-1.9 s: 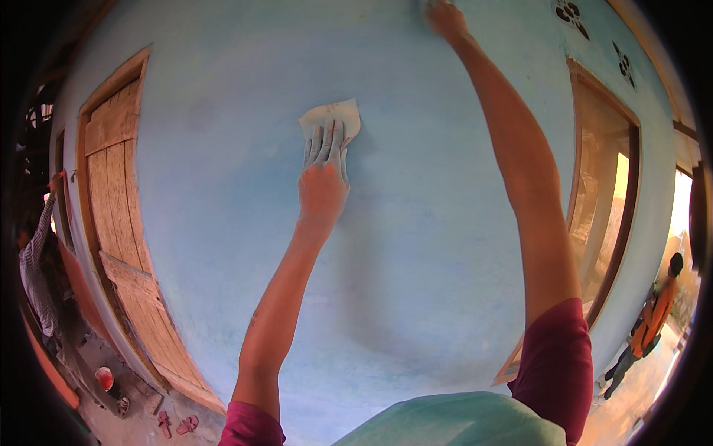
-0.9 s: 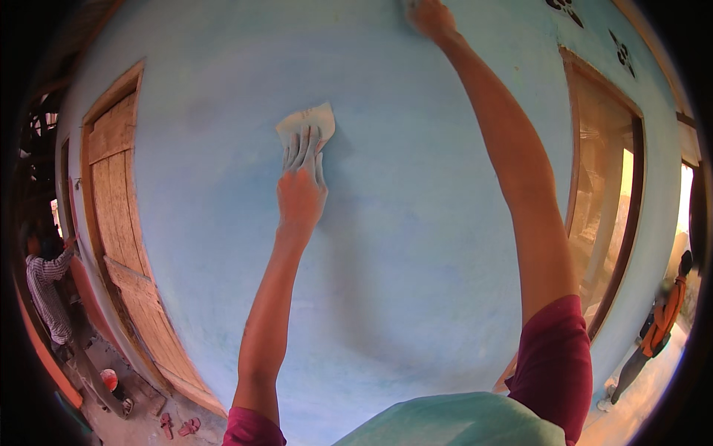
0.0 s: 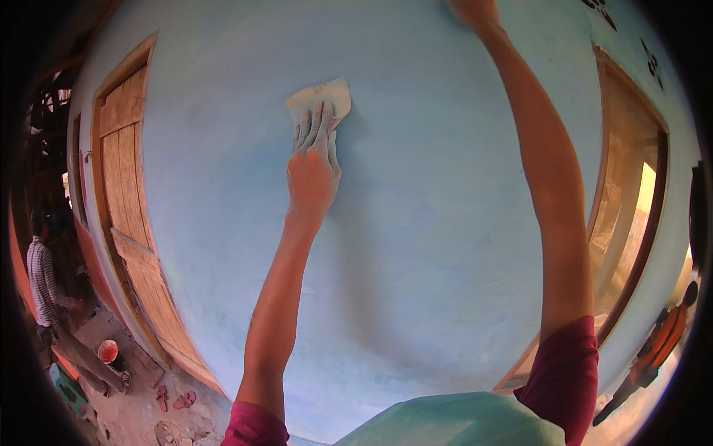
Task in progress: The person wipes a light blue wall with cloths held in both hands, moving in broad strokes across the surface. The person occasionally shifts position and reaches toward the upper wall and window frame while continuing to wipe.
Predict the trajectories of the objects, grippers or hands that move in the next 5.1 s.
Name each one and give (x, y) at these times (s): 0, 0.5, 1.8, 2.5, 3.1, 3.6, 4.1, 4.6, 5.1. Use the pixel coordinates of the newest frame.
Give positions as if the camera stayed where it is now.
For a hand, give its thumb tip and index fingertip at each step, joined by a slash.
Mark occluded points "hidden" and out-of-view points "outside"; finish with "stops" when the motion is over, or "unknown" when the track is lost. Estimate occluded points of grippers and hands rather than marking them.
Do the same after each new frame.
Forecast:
cream sanding cloth: (321, 103) (355, 122) (350, 207) (370, 226) (390, 234) (381, 232) (384, 230) (378, 225) (367, 224)
grey folded sanding cloth: outside outside (487, 77) (609, 193) (616, 203) (614, 163) (622, 179) (560, 308) (510, 364)
left hand: (360, 131)/(361, 107) (362, 154)/(365, 127) (357, 242)/(351, 215) (383, 256)/(376, 232) (403, 261)/(393, 237) (392, 262)/(386, 244) (398, 262)/(390, 246) (391, 256)/(385, 252) (383, 253)/(374, 252)
right hand: outside outside (486, 87)/(478, 52) (596, 208)/(603, 182) (607, 214)/(613, 189) (602, 182)/(605, 156) (609, 183)/(612, 159) (543, 324)/(550, 307) (496, 369)/(503, 356)

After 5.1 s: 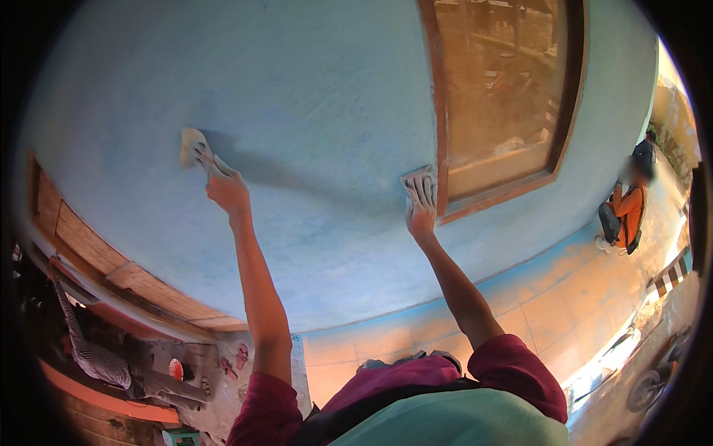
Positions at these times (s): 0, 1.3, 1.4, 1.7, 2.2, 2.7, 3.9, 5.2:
cream sanding cloth: (193, 147) (199, 142) (197, 140) (203, 143) (219, 159) (243, 234) (279, 386) (304, 275)
grey folded sanding cloth: (420, 183) (435, 165) (432, 172) (431, 84) (401, 107) (320, 92) (397, 149) (391, 217)
left hand: (216, 158)/(216, 160) (222, 154)/(214, 149) (222, 154)/(214, 149) (225, 158)/(214, 145) (233, 180)/(226, 164) (253, 254)/(247, 240) (283, 388)/(286, 394) (316, 279)/(306, 273)
right hand: (409, 194)/(406, 178) (418, 175)/(419, 157) (418, 185)/(419, 168) (409, 108)/(410, 84) (377, 129)/(382, 105) (300, 118)/(295, 95) (373, 160)/(379, 139) (378, 221)/(372, 213)

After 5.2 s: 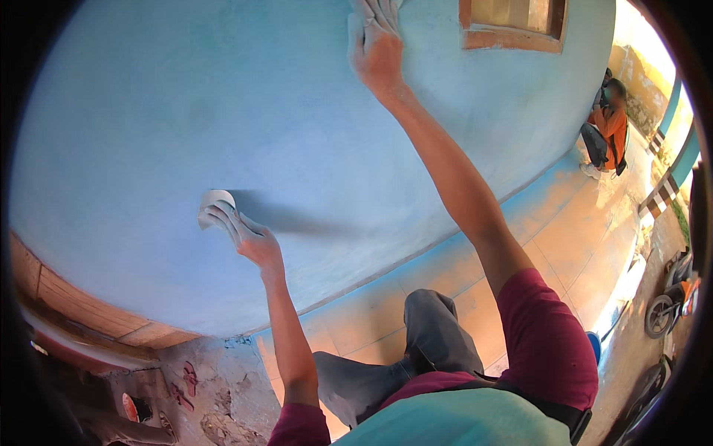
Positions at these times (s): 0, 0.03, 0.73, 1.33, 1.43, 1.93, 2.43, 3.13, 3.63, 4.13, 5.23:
cream sanding cloth: (216, 206) (216, 207) (248, 226) (247, 226) (246, 226) (249, 226) (246, 227) (247, 143) (255, 126) (225, 138) (221, 143)
grey folded sanding cloth: (379, 9) (352, 15) (333, 99) (309, 110) (284, 160) (396, 79) (454, 71) (391, 149) stops
left hand: (240, 213)/(219, 201) (239, 210)/(219, 198) (267, 235)/(249, 225) (266, 233)/(249, 224) (267, 235)/(250, 224) (269, 234)/(251, 223) (267, 235)/(248, 224) (274, 152)/(256, 135) (283, 136)/(268, 117) (255, 146)/(238, 131) (244, 158)/(230, 141)
right hand: (351, 29)/(343, 0) (326, 44)/(313, 17) (331, 134)/(314, 116) (311, 144)/(294, 129) (300, 183)/(278, 178) (379, 102)/(377, 77) (439, 81)/(445, 59) (381, 170)/(374, 153) stops

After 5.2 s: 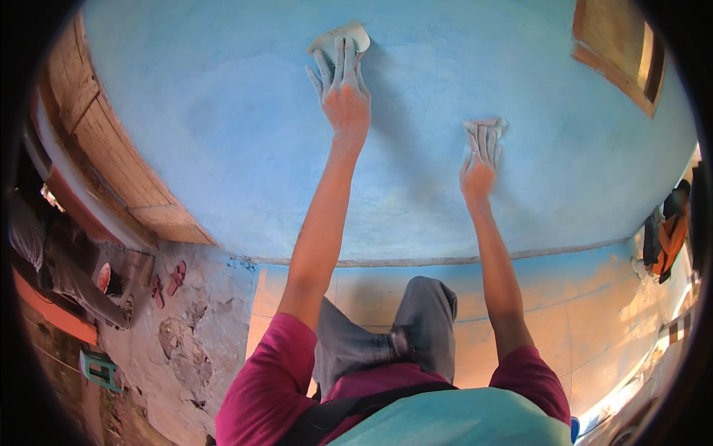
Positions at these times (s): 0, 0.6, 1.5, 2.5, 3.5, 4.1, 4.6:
cream sanding cloth: (341, 41) (331, 47) (303, 100) (356, 275) (309, 113) stops
grey folded sanding cloth: (485, 132) (484, 130) (435, 72) (432, 46) (560, 108) (571, 113) (568, 116)
left hand: (355, 64)/(350, 43) (353, 66)/(345, 46) (319, 118)/(309, 102) (357, 274)/(355, 283) (328, 124)/(319, 108) stops
right hand: (469, 151)/(470, 130) (470, 150)/(470, 128) (418, 99)/(418, 76) (410, 67)/(410, 44) (546, 113)/(555, 95) (555, 113)/(563, 99) (554, 117)/(559, 105)

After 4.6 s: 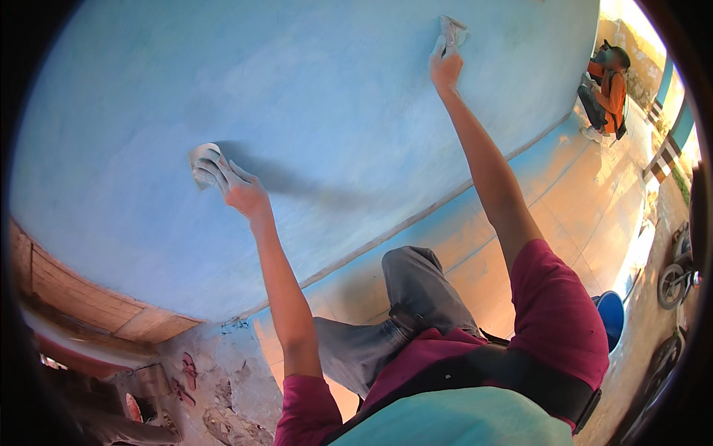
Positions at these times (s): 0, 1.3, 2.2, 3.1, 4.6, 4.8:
cream sanding cloth: (206, 162) (211, 158) (211, 162) (217, 156) (228, 185) (230, 183)
grey folded sanding cloth: (452, 32) outside (341, 0) outside (210, 86) outside
left hand: (229, 165)/(216, 155) (233, 160)/(215, 151) (233, 168)/(219, 157) (238, 161)/(221, 149) (245, 192)/(231, 179) (248, 190)/(233, 177)
right hand: (439, 40)/(440, 27) (367, 6)/outside (347, 27)/(329, 9) outside (233, 109)/(208, 103) (316, 13)/outside

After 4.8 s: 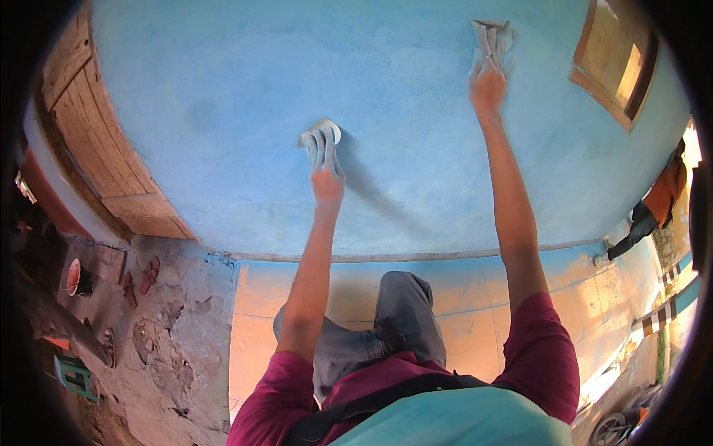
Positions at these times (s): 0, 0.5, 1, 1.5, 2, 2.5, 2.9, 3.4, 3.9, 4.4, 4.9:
cream sanding cloth: (321, 134) (316, 134) (313, 135) (314, 137) (306, 120) (385, 51) (255, 41) (270, 25) (366, 26) (222, 64) (352, 43)
grey folded sanding cloth: (494, 37) (392, 44) (493, 51) (560, 69) (502, 119) (494, 137) (494, 138) (493, 139) (492, 141) (481, 148) (490, 152)
left hand: (332, 150)/(327, 131) (327, 152)/(321, 131) (325, 154)/(320, 135) (325, 155)/(321, 140) (324, 135)/(316, 119) (384, 69)/(395, 49) (274, 53)/(265, 35) (276, 46)/(278, 26) (374, 46)/(384, 24) (241, 77)/(234, 64) (355, 65)/(363, 47)
right hand: (478, 51)/(478, 28) (396, 75)/(381, 57) (470, 67)/(478, 45) (544, 67)/(551, 53) (489, 133)/(490, 115) (483, 152)/(483, 133) (476, 151)/(481, 133) (478, 154)/(481, 138) (475, 156)/(480, 139) (464, 165)/(468, 145) (475, 166)/(479, 148)

